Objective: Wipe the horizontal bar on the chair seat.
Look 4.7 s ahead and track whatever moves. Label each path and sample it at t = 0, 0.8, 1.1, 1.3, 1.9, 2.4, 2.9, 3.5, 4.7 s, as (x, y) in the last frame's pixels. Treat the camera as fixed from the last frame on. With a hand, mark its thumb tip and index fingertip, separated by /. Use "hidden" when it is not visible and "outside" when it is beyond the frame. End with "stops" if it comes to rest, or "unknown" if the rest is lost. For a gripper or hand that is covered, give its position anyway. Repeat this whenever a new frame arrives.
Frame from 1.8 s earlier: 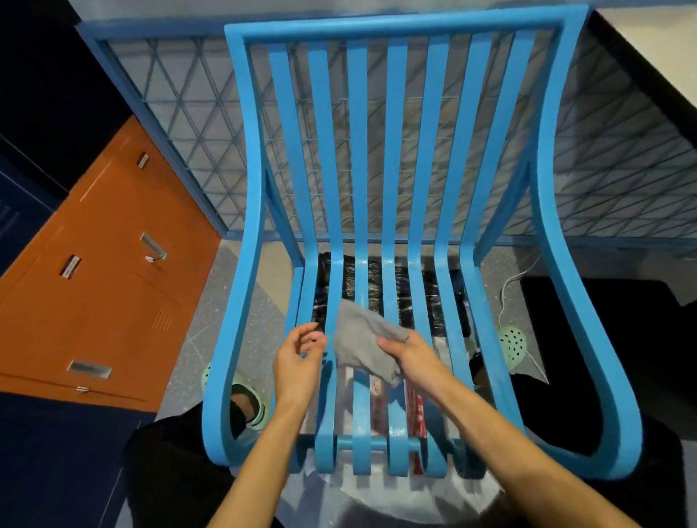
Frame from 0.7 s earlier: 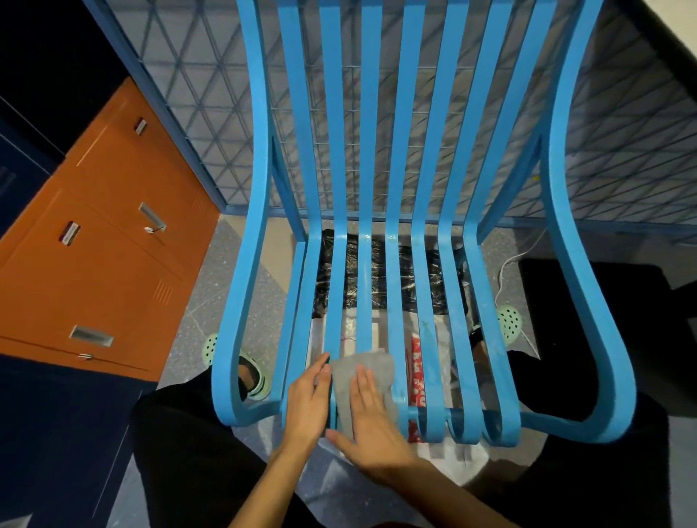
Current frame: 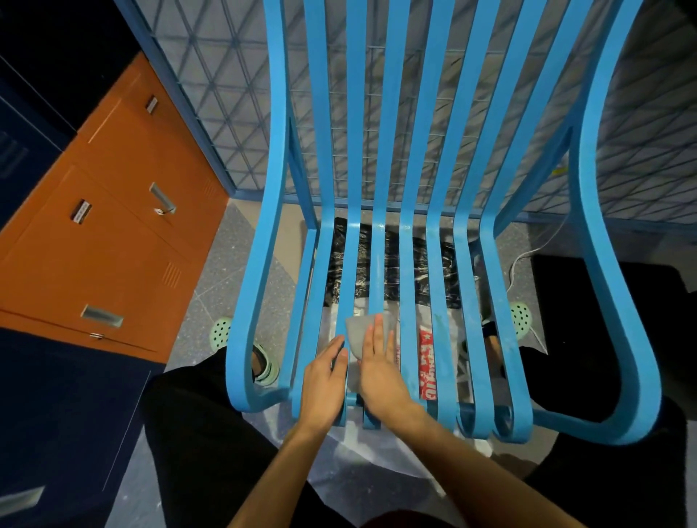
grey cleaning cloth: (370, 337) (373, 313) (371, 279) (372, 261) (374, 349) (373, 256) (366, 370) (374, 285) (373, 286)
left hand: (344, 349)/(343, 334) (359, 316)/(349, 298) (363, 312)/(350, 288) (363, 308)/(350, 287) (355, 299)/(350, 288) (356, 306)/(347, 289) (354, 303)/(347, 289) (357, 301)/(349, 288) (365, 287)/(354, 277)
right hand: (374, 365)/(384, 319) (378, 342)/(373, 304) (376, 305)/(376, 264) (378, 285)/(379, 251) (376, 378)/(374, 334) (379, 285)/(382, 248) (376, 404)/(377, 359) (379, 315)/(382, 276) (378, 315)/(379, 279)

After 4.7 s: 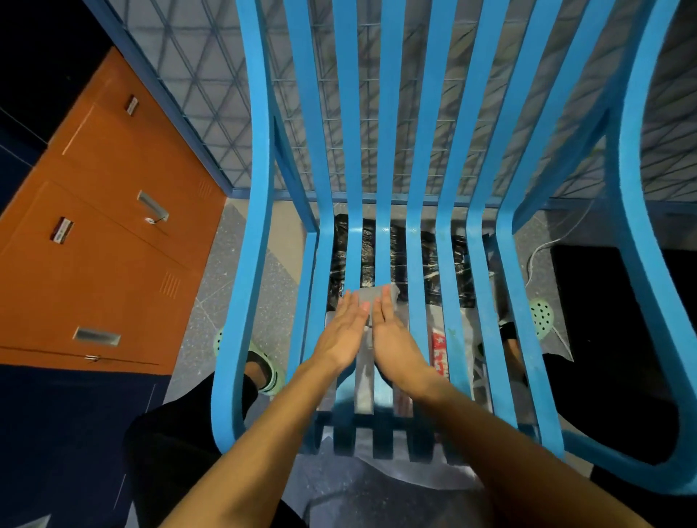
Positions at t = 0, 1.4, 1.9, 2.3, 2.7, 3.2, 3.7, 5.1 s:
grey cleaning cloth: (378, 298) (382, 227) (388, 264) (375, 229) (377, 252) (373, 297) (374, 248) (374, 358)
left hand: (367, 303)/(356, 289) (368, 273)/(357, 255) (360, 263)/(353, 254) (360, 271)/(354, 257) (358, 275)/(345, 260) (354, 279)/(343, 264) (357, 285)/(346, 265) (348, 399)/(337, 365)
right hand: (384, 330)/(383, 290) (389, 251)/(386, 224) (399, 251)/(397, 266) (373, 232)/(374, 237) (384, 244)/(379, 247) (374, 304)/(373, 305) (382, 253)/(378, 249) (386, 371)/(372, 356)

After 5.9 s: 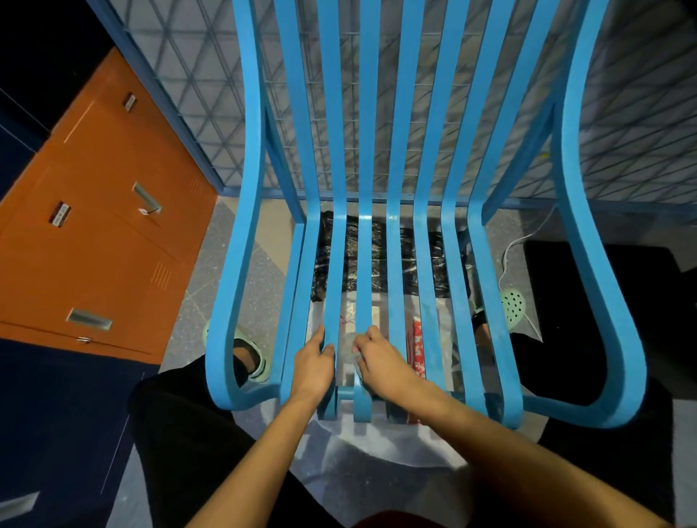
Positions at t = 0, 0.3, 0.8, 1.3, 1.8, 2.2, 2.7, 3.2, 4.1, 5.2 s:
grey cleaning cloth: (355, 348) (356, 301) (363, 213) (361, 257) (360, 343) (360, 384) (393, 390) (402, 366) (392, 339) (389, 365)
left hand: (330, 341)/(327, 318) (333, 300)/(329, 284) (336, 251)/(330, 240) (336, 273)/(330, 258) (333, 330)/(325, 312) (334, 358)/(320, 333) (367, 378)/(360, 347) (366, 372)/(356, 336) (362, 372)/(356, 337) (371, 356)/(363, 322)
right hand: (363, 353)/(354, 347) (366, 310)/(356, 304) (372, 228)/(357, 213) (368, 271)/(357, 250) (363, 359)/(349, 333) (361, 399)/(349, 381) (398, 406)/(384, 382) (406, 379)/(391, 360) (399, 342)/(394, 342) (398, 371)/(392, 358)

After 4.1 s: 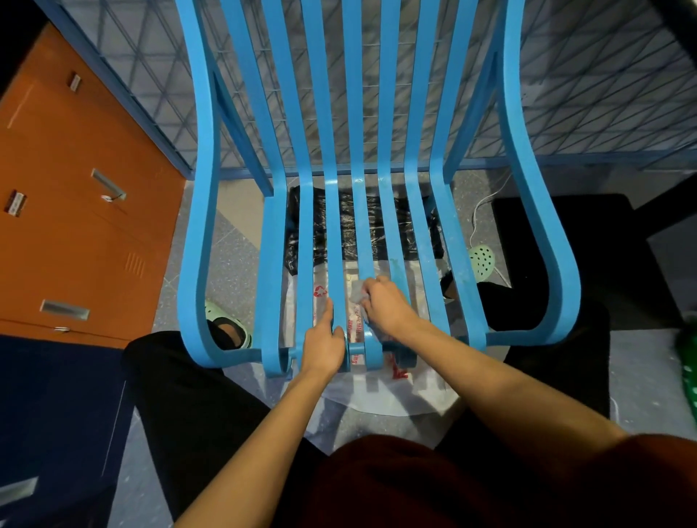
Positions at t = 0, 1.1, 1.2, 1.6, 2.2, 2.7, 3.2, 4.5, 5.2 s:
grey cleaning cloth: (364, 294) (362, 318) (360, 311) (361, 283) (364, 247) (357, 290) (357, 225) (355, 201) (358, 279)
left hand: (337, 326)/(329, 295) (344, 310)/(335, 281) (345, 305)/(338, 277) (344, 283)/(341, 255) (340, 290)/(340, 261) (342, 254)/(338, 229) (338, 253)/(338, 232) (338, 252)/(338, 232) (337, 255)/(338, 238)
right hand: (370, 295)/(366, 296) (372, 322)/(365, 312) (371, 315)/(364, 304) (369, 291)/(358, 277) (371, 243)/(368, 243) (359, 305)/(352, 293) (368, 230)/(364, 226) (366, 204)/(362, 198) (363, 291)/(354, 277)

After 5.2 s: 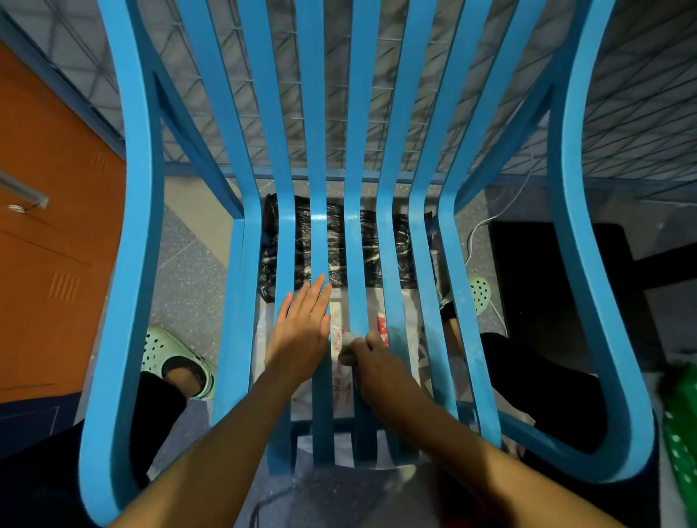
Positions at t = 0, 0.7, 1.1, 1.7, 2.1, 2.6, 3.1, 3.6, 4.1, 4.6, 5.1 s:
grey cleaning cloth: (348, 349) (344, 203) (338, 263) (343, 277) (342, 215) (348, 321) (342, 226) (349, 350) (349, 393) (344, 259) (343, 226)
left hand: (323, 315)/(324, 289) (325, 274)/(320, 246) (324, 278)/(318, 251) (323, 275)/(317, 252) (322, 272)/(318, 250) (322, 274)/(318, 250) (320, 272)/(317, 249) (331, 297)/(329, 267) (331, 340)/(327, 304) (317, 275)/(316, 236) (316, 264)/(317, 226)
right hand: (355, 366)/(343, 346) (358, 212)/(346, 205) (354, 268)/(345, 260) (353, 281)/(347, 273) (358, 226)/(347, 212) (345, 330)/(338, 316) (360, 246)/(347, 222) (366, 359)/(350, 341) (364, 403)/(350, 378) (364, 270)/(352, 260) (357, 240)/(348, 224)

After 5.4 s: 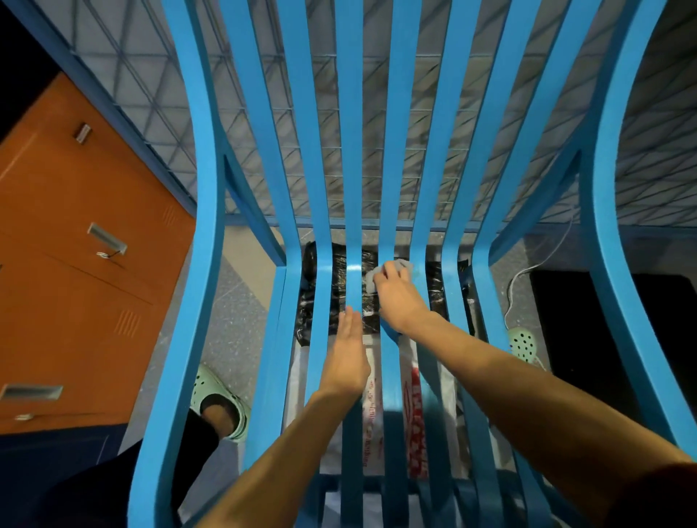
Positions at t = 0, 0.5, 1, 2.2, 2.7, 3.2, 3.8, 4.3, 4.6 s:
grey cleaning cloth: (381, 277) (385, 343) (393, 439) (386, 481) (437, 495) (424, 430) (427, 490) (428, 452) (425, 478)
left hand: (349, 341)/(350, 301) (356, 384)/(353, 343) (360, 436)/(354, 390) (362, 447)/(356, 398) (386, 460)/(384, 413) (402, 466)/(402, 422) (404, 460)/(404, 413) stops
right hand: (388, 300)/(379, 275) (395, 369)/(378, 337) (401, 483)/(380, 432) (395, 502)/(379, 479) (443, 505)/(439, 492) (436, 437)/(428, 425) (445, 502)/(433, 485) (447, 463)/(431, 441) (444, 493)/(429, 468)

